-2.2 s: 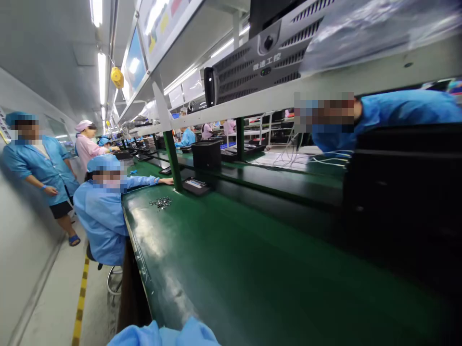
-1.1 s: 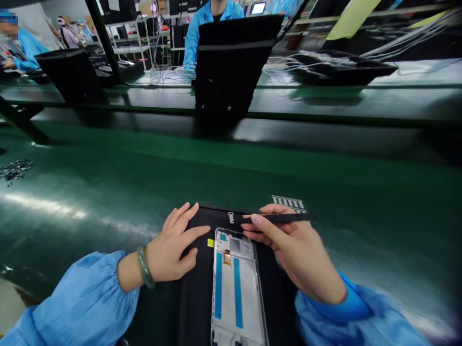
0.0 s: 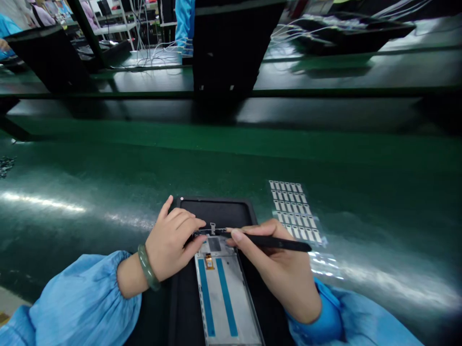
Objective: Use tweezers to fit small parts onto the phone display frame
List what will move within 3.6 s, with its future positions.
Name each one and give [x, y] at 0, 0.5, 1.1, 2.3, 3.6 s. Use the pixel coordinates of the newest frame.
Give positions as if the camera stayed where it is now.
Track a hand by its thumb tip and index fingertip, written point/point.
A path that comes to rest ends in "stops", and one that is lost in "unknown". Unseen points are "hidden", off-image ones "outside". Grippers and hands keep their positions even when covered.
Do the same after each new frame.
black tweezers: [266, 241] [274, 235] [254, 240] [251, 241] [283, 226]
left hand: [203, 234]/[206, 229] [206, 227]/[205, 229] [203, 261]/[207, 247] [201, 260]/[206, 248] [218, 270]/[209, 237]
right hand: [234, 230]/[244, 235] [241, 223]/[249, 229] [225, 234]/[233, 237] [224, 234]/[231, 238] [238, 215]/[247, 216]

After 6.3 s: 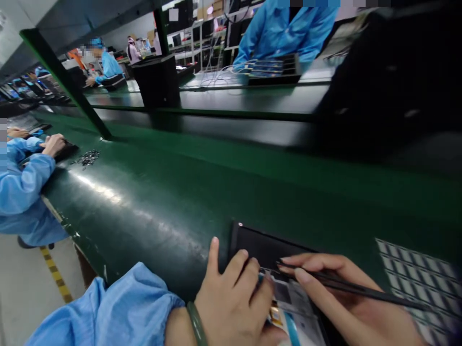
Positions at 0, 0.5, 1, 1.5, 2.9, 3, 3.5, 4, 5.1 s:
black tweezers: [350, 287] [333, 292] [331, 292] [329, 288] [319, 281] [320, 280] [312, 276] [332, 287] [317, 269]
phone display frame: [300, 322] outside outside outside outside outside outside outside outside
right hand: [294, 266]/[300, 269] [289, 271]/[293, 275] [289, 275]/[292, 275] [290, 272]/[295, 274] [286, 267]/[288, 269] [285, 266]/[286, 268] [282, 266]/[278, 266] [289, 272]/[295, 273] [281, 261]/[282, 262]

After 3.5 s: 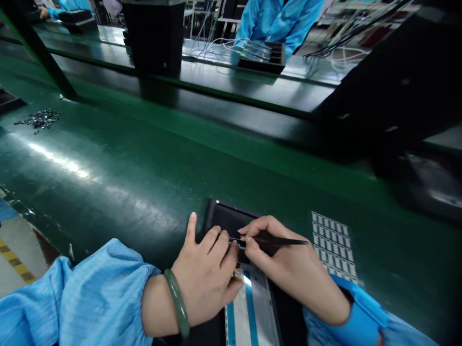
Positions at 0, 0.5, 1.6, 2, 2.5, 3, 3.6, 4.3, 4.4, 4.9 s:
black tweezers: [271, 241] [285, 248] [276, 235] [278, 237] [270, 235] [275, 235] [275, 235] [271, 239] [278, 242] [457, 284]
phone display frame: [248, 306] [250, 307] [253, 310] [253, 309] [254, 310] [253, 312] [252, 313] [251, 315] [252, 315] [242, 299]
left hand: [247, 280]/[240, 243] [248, 286]/[240, 247] [245, 283]/[238, 248] [246, 284]/[238, 248] [245, 284]/[238, 248] [245, 283]/[238, 248] [246, 294]/[238, 248] [243, 293]/[238, 250] [241, 292]/[237, 250] outside/[276, 302]
right hand: [249, 235]/[246, 235] [254, 239]/[259, 239] [249, 230]/[250, 231] [251, 232]/[251, 233] [248, 231]/[246, 232] [250, 233]/[252, 234] [248, 232]/[248, 233] [244, 235]/[244, 236] [253, 233]/[256, 234] [387, 252]/[394, 253]

